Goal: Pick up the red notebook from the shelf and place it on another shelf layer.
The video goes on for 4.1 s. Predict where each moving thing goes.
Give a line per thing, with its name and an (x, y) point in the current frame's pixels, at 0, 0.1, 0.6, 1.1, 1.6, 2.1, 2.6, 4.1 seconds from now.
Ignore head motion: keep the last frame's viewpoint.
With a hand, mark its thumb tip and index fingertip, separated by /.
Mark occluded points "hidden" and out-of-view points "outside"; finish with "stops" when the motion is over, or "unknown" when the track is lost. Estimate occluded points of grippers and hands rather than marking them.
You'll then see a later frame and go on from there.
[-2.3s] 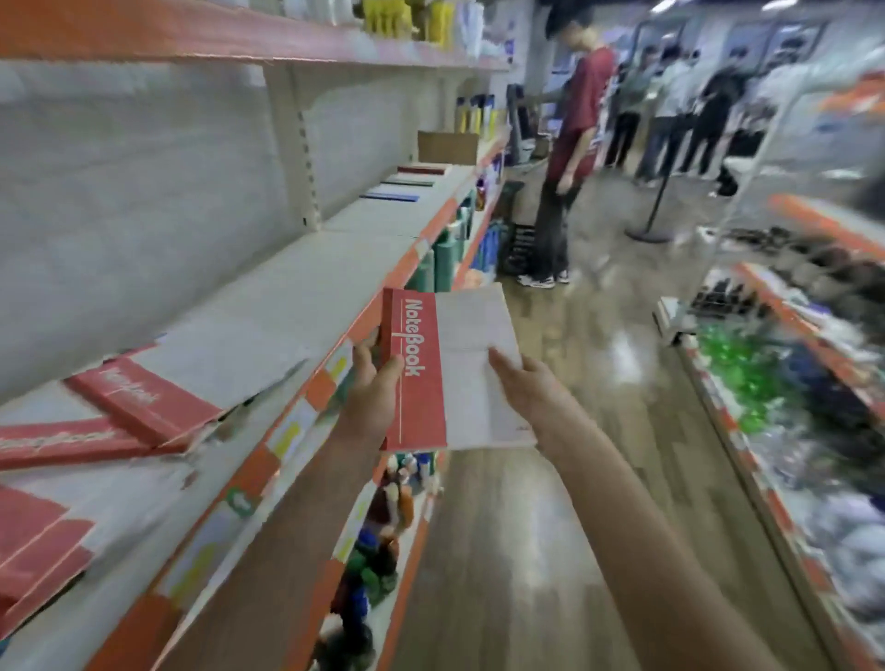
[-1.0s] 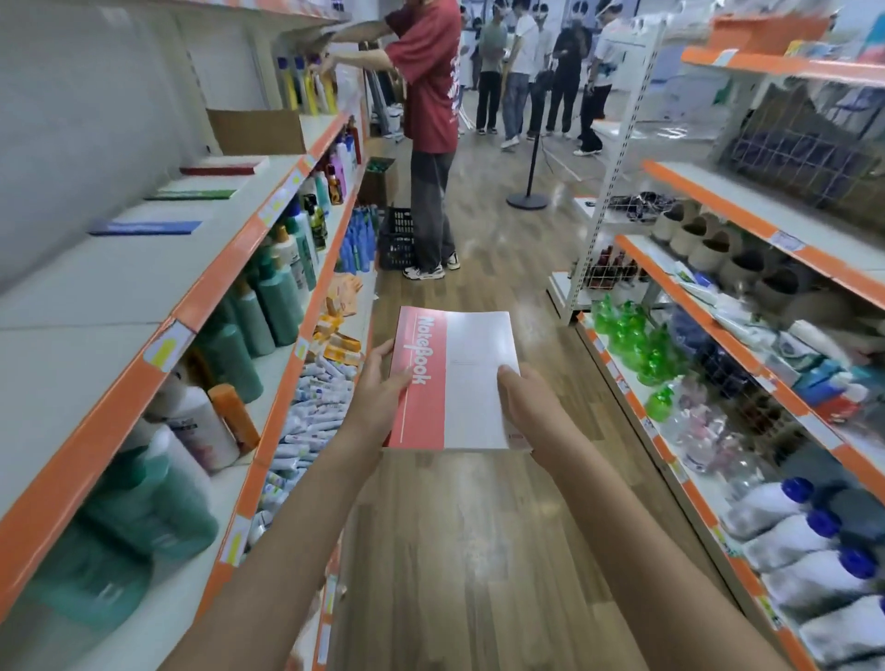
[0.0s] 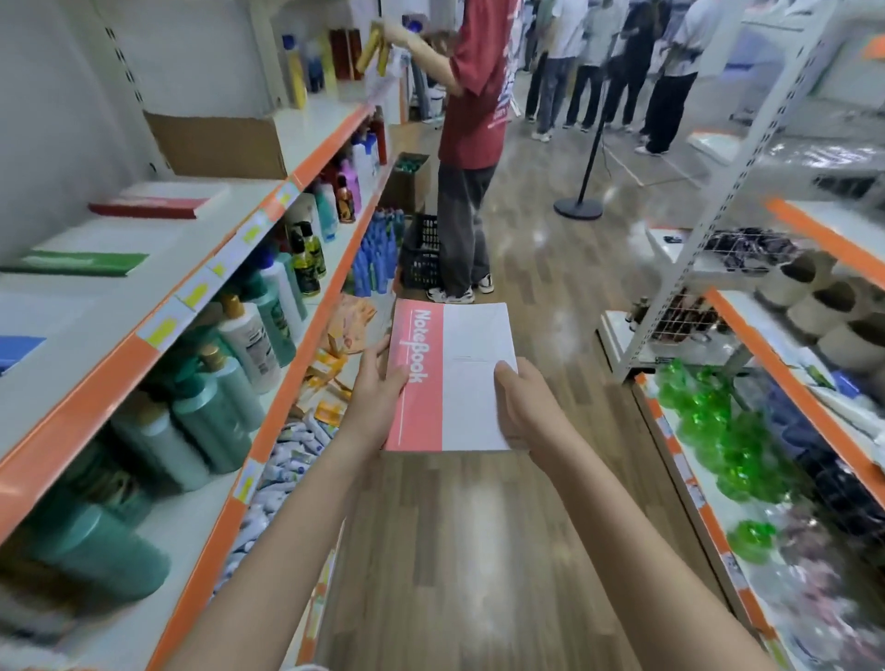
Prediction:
red and white notebook stack: (452, 376) (450, 356) (433, 255) (382, 212) (350, 180) (304, 176) (214, 162) (175, 182)
left hand: (409, 357)/(397, 334) (411, 338)/(400, 318) (405, 241)/(396, 227) (356, 204)/(344, 194) (321, 183)/(303, 176) (274, 190)/(252, 188) (179, 177)/(156, 182) (140, 201)/(151, 204)
right hand: (501, 362)/(489, 366) (496, 342)/(486, 347) (465, 243)/(457, 249) (407, 201)/(397, 203) (361, 172)/(354, 179) (302, 171)/(294, 183) (229, 162)/(222, 172) (183, 179)/(166, 182)

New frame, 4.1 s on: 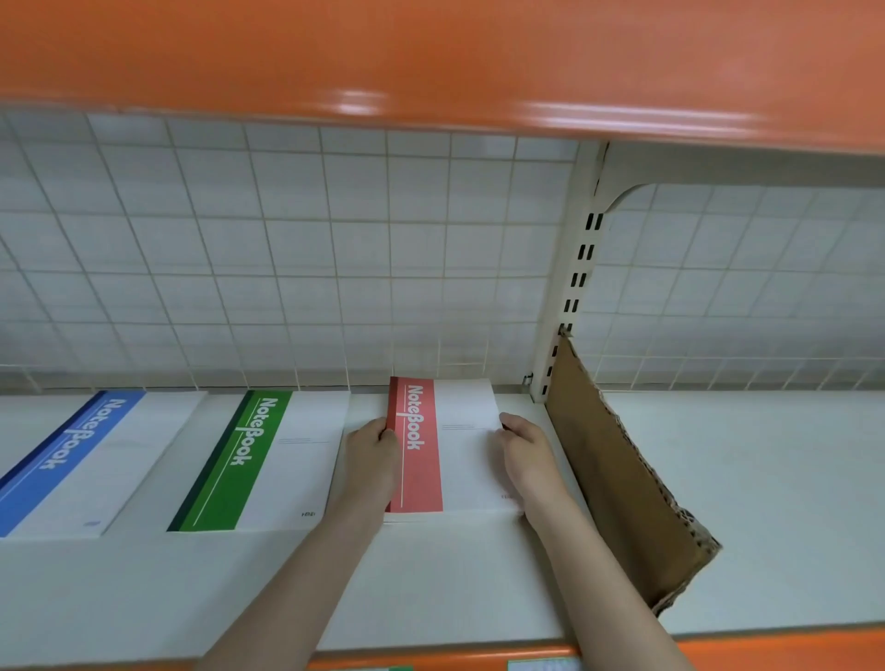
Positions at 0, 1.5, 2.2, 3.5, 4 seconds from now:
left hand: (384, 433)/(409, 439) (153, 546)/(155, 509) unknown
right hand: (506, 433)/(495, 414) (265, 494)/(259, 451) outside unknown

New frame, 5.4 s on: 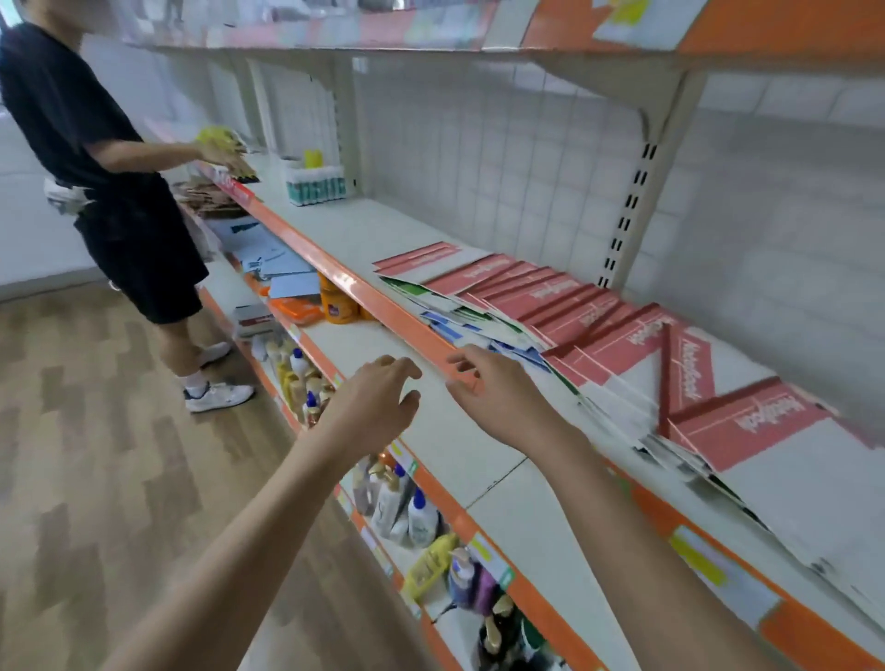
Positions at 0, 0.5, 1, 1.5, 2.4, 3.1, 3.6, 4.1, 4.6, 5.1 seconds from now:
red and white notebook stack: (712, 371) (712, 371) (712, 371) (699, 385) (660, 384) (656, 379) (589, 342) (549, 322) (559, 330) (557, 329)
left hand: (416, 385)/(420, 365) (554, 328)/(566, 314) (614, 322)/(638, 317) (628, 331)/(627, 315) (626, 327)/(637, 319) (650, 294)/(654, 315) (561, 293)/(566, 290) (520, 278)/(528, 274) (545, 251)/(542, 273) (525, 281)/(527, 278)
right hand: (448, 378)/(446, 357) (584, 337)/(585, 318) (629, 333)/(642, 319) (651, 356)/(677, 367) (710, 400)/(762, 385) (644, 303)/(654, 287) (646, 338)/(647, 333) (605, 313)/(624, 321) (558, 263)/(559, 265) (620, 316)/(631, 310)

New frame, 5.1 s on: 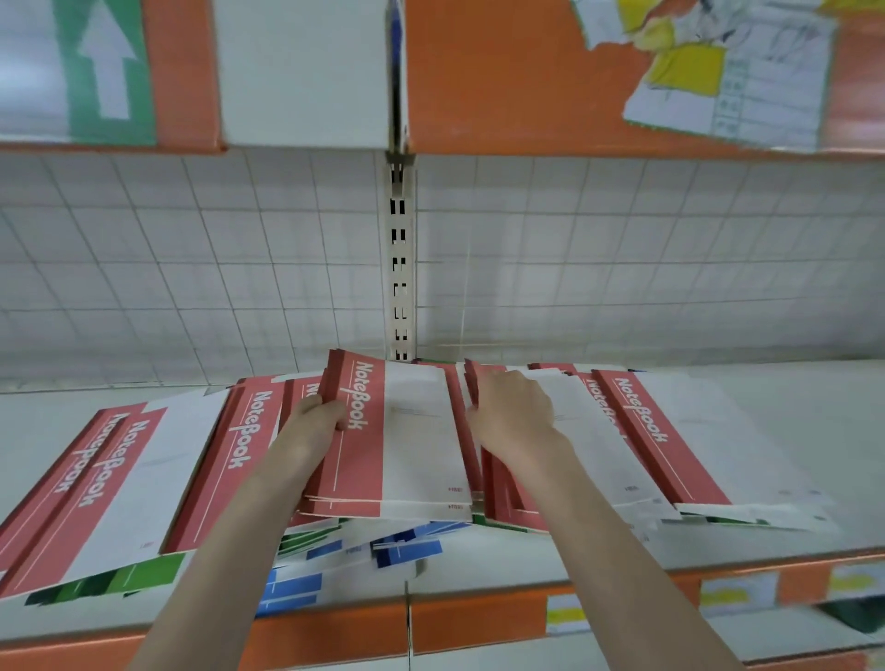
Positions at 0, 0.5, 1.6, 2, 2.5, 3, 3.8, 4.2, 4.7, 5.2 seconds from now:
red and white notebook stack: (390, 436) (395, 441) (395, 440) (397, 431) (407, 362) (397, 354) outside outside outside outside
left hand: (339, 420)/(342, 417) (379, 409)/(366, 406) (349, 379)/(357, 388) (364, 404)/(358, 392) (375, 317)/(362, 292) (399, 373)/(372, 361) (845, 447)/(833, 402) outside outside outside
right hand: (483, 401)/(479, 384) (399, 392)/(389, 374) (370, 376)/(370, 364) (402, 366)/(404, 354) (440, 304)/(437, 297) (423, 361)/(424, 398) outside outside unknown

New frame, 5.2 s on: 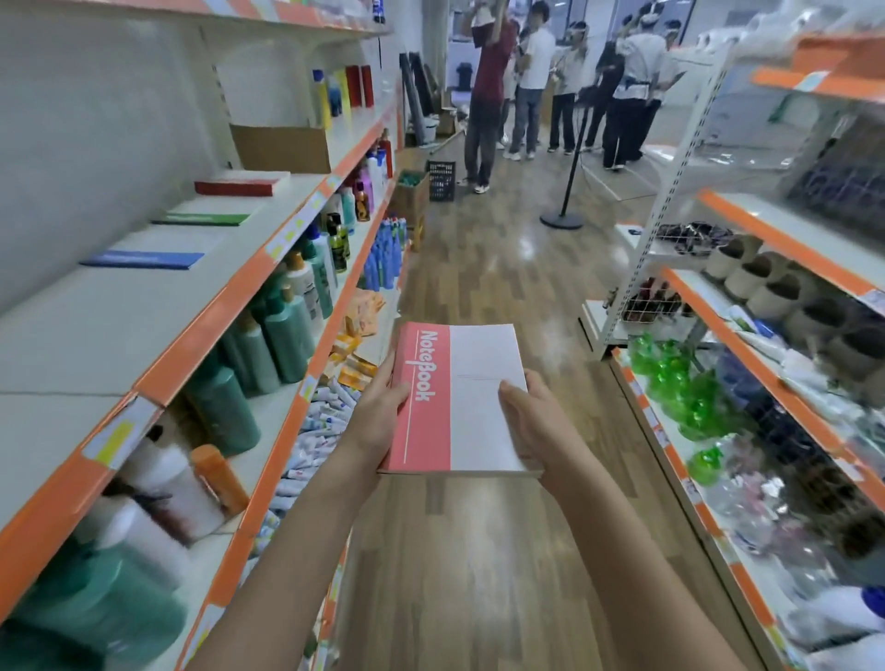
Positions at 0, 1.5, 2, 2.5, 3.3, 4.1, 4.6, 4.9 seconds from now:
red and white notebook stack: (458, 398) (420, 208) (368, 178) (315, 170) (282, 171) (249, 174) stops
left hand: (418, 376)/(428, 352) (399, 198)/(401, 180) (346, 169)/(345, 156) (292, 162)/(279, 152) (268, 161)/(261, 166) (224, 174)/(240, 175) (229, 177)/(236, 183) (227, 175)/(236, 176)
right hand: (501, 381)/(496, 374) (436, 202)/(433, 203) (381, 170)/(377, 171) (322, 162)/(319, 160) (279, 158)/(279, 171) (258, 165)/(252, 172) (261, 169)/(258, 176) (252, 170)/(246, 176)

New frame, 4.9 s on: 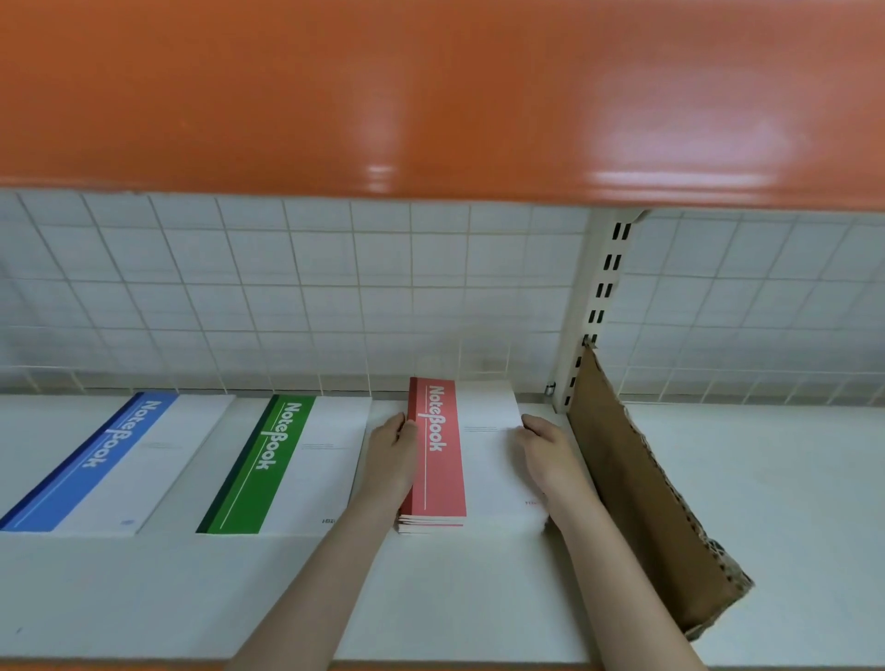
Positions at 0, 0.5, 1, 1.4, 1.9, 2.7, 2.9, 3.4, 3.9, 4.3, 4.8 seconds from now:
left hand: (407, 422)/(430, 433) (417, 426)/(435, 428) (442, 552)/(440, 487) (438, 540)/(434, 476) (438, 537)/(425, 477) (438, 537)/(430, 484) (439, 538)/(433, 482) (438, 530)/(423, 484) (429, 538)/(414, 495) (425, 540)/(408, 502) (388, 500)/(341, 482)
right hand: (525, 435)/(503, 436) (502, 432)/(503, 437) (491, 541)/(522, 467) (490, 539)/(522, 466) (505, 543)/(528, 487) (492, 537)/(524, 475) (489, 536)/(521, 471) (492, 530)/(525, 459) (502, 540)/(522, 486) (503, 542)/(522, 489) (418, 500)/(437, 442)

